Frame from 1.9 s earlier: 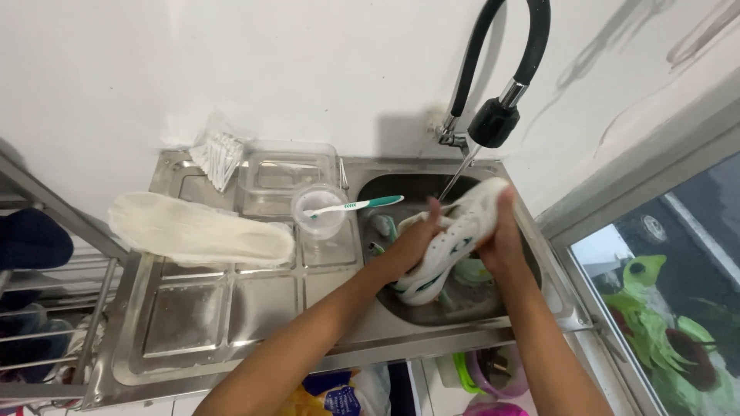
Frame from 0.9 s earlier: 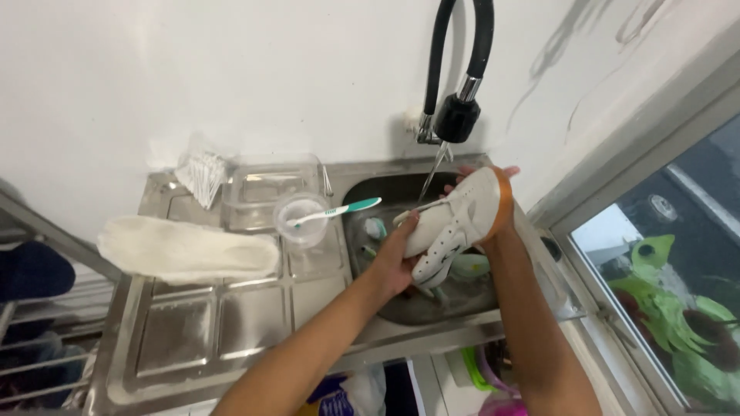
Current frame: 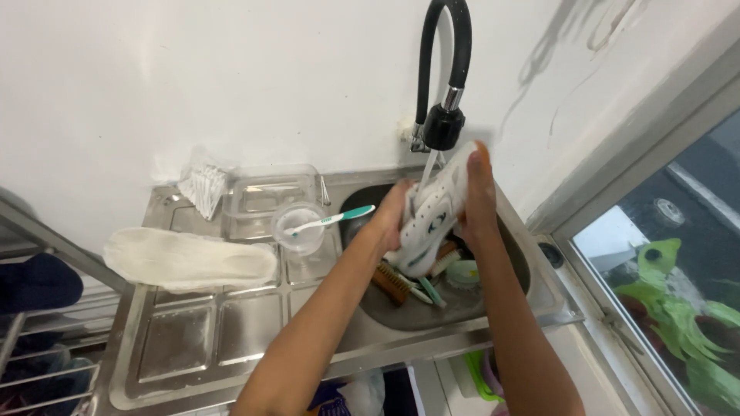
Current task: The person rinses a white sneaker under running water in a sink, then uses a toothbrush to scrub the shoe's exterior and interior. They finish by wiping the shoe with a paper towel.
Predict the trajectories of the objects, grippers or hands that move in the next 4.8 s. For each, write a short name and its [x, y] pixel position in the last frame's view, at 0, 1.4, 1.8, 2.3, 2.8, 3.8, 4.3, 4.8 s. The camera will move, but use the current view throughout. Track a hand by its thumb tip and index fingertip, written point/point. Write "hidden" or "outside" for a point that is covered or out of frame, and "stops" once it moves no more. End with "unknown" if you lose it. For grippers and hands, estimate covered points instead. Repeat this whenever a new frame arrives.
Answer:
white sneaker with orange sole: [437, 213] [465, 223] [461, 226] [450, 236] [453, 236] [471, 244] [477, 246] [492, 251]
left hand: [442, 185]/[430, 196] [431, 229]/[421, 241] [436, 209]/[437, 228] [388, 201]/[413, 212] [391, 198]/[408, 200] [429, 225]/[423, 253] [437, 231]/[428, 266] [418, 210]/[448, 243]
right hand: [473, 143]/[474, 145] [539, 169]/[504, 188] [516, 181]/[500, 215] [508, 208]/[484, 228] [510, 229]/[483, 250] [525, 201]/[530, 206] [501, 205]/[534, 191] [522, 244]/[550, 173]

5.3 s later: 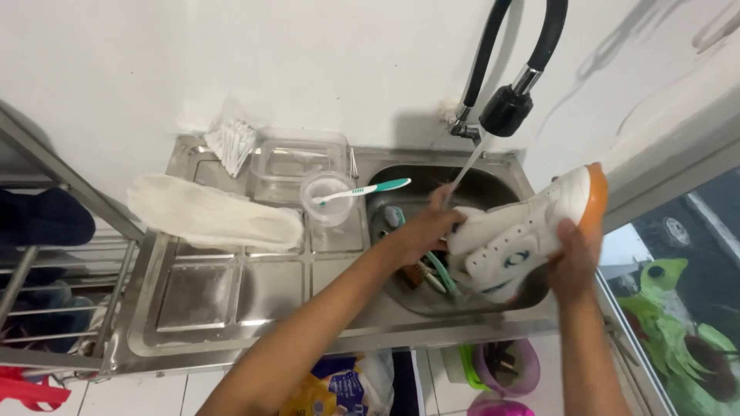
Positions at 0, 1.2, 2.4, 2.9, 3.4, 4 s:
white sneaker with orange sole: [530, 235] [524, 237] [552, 238] [541, 234] [552, 234] [561, 239]
left hand: [470, 216]/[468, 202] [514, 209]/[490, 227] [525, 219]/[496, 249] [491, 214]/[479, 241] [506, 247]/[499, 250] [523, 244]/[511, 264]
right hand: [566, 215]/[573, 182] [529, 214]/[562, 151] [614, 193]/[581, 194] [605, 191]/[585, 203] [609, 166]/[581, 175] [616, 167]/[588, 176]

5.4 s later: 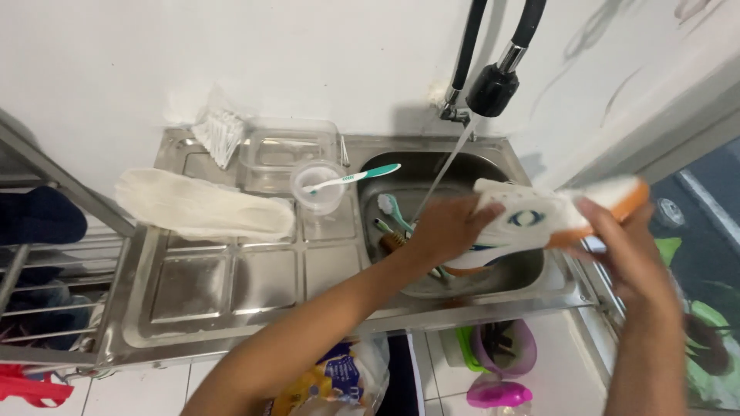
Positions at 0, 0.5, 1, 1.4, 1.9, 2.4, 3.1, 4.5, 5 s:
white sneaker with orange sole: [539, 220] [434, 258] [307, 278] [289, 277] [282, 277] [275, 278] [272, 282] [312, 317] [314, 321]
chrome faucet handle: [467, 122] [467, 122] [467, 122] [467, 122] [467, 96] [469, 108] stops
left hand: [499, 208]/[474, 225] [366, 312]/[350, 208] [238, 335]/[225, 257] [231, 324]/[217, 253] [205, 306]/[184, 247] [187, 300]/[165, 246] [185, 317]/[158, 256] outside/[258, 365] outside
right hand: [578, 202]/[591, 194] [503, 276]/[505, 226] [385, 302]/[387, 244] [486, 215]/[473, 218] [473, 104]/[466, 107] [478, 238]/[476, 231] [373, 309]/[369, 267] [370, 276]/[369, 252] outside/[329, 415]

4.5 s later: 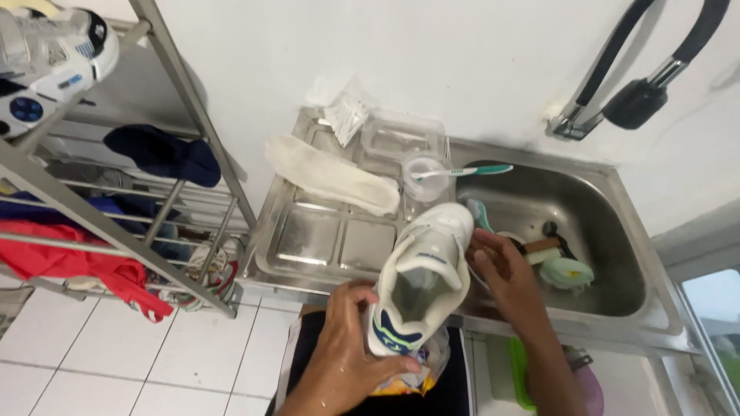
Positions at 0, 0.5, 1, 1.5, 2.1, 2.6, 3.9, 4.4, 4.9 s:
white sneaker with orange sole: [422, 277] [424, 324] stops
white paper towel: [402, 380] [402, 380] [379, 388] [406, 401] [410, 413] outside outside outside outside
left hand: [416, 361]/[376, 302] outside/[360, 384] [344, 415]/[345, 408] outside/[344, 407] outside/[341, 361] outside/[340, 361] outside outside outside
right hand: [477, 256]/[475, 236] [413, 415]/[410, 376] [418, 403]/[419, 397] [508, 369]/[488, 343] outside/[471, 396] outside outside outside/[456, 407] [553, 400]/[544, 377]

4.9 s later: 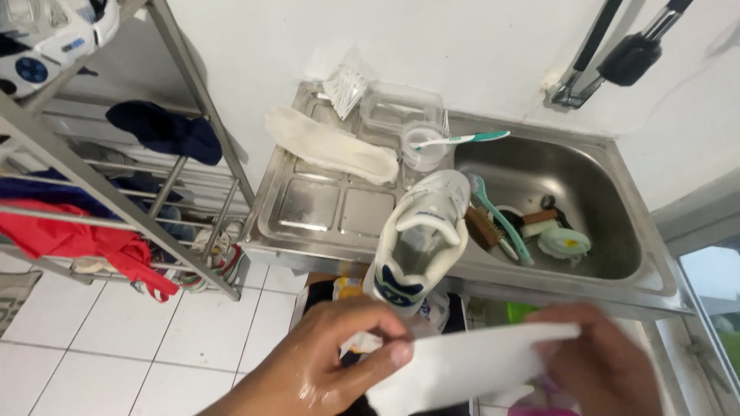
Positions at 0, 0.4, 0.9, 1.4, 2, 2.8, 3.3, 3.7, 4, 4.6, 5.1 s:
white sneaker with orange sole: [420, 239] [420, 239] [420, 239] [420, 239] [420, 239] [420, 239] [420, 239] [422, 200] [422, 198] [428, 174] [434, 187]
white paper towel: [468, 365] [461, 201] [439, 207] [436, 206] [428, 204] [437, 201] [433, 199] [433, 191] [433, 193] [431, 190] [432, 198]
white and teal toothbrush: [461, 140] [461, 140] [461, 140] [461, 140] [461, 140] [461, 140] [461, 140] [461, 140] [461, 140] [449, 141] [480, 241]
left hand: [410, 347]/[402, 357] [406, 176]/[428, 191] [410, 205]/[412, 179] [404, 213]/[413, 208] [409, 229]/[421, 203] [411, 219]/[413, 198] [413, 227]/[422, 189] [409, 232]/[427, 179] [412, 217]/[419, 192] [407, 216]/[412, 184] [402, 226]/[409, 201]
right hand: [544, 346]/[535, 324] [513, 157]/[502, 144] [453, 160]/[442, 155] [441, 164]/[439, 157] [423, 235]/[434, 207] [429, 248]/[449, 201] [485, 209]/[466, 195] [495, 219]/[482, 220] [498, 224]/[489, 221] [466, 146]/[459, 138] [506, 251]/[492, 234]

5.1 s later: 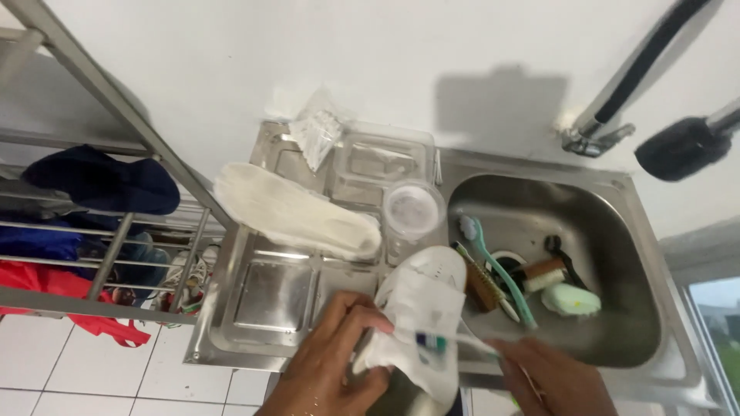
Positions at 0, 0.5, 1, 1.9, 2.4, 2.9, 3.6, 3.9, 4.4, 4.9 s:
white sneaker with orange sole: [419, 337] [433, 351] [428, 372] [448, 371] [451, 377] [402, 362] [407, 370] [404, 366] [415, 378] outside
white paper towel: [417, 327] [416, 331] [426, 333] [443, 350] [444, 353] [431, 342] [433, 346] [435, 341] [430, 337] [429, 357]
white and teal toothbrush: [476, 346] [462, 343] [463, 325] [487, 317] [492, 239] [490, 255] [499, 298] [500, 307] [474, 298] [474, 303]
left hand: [379, 370]/[388, 333] [380, 368]/[375, 293] [392, 355]/[383, 337] [381, 323]/[397, 349] [401, 343]/[396, 352] [388, 341]/[383, 340] [389, 347]/[386, 342] [389, 352]/[388, 340] [382, 381]/[410, 339] [403, 348]/[428, 314]
right hand: [508, 364]/[491, 339] [495, 356]/[476, 330] [494, 338]/[479, 315] [508, 333]/[496, 316] [516, 255]/[503, 241] [516, 275]/[518, 269] [528, 312]/[517, 301] [528, 317]/[513, 325] [468, 326]/[470, 304] [467, 320]/[456, 313]

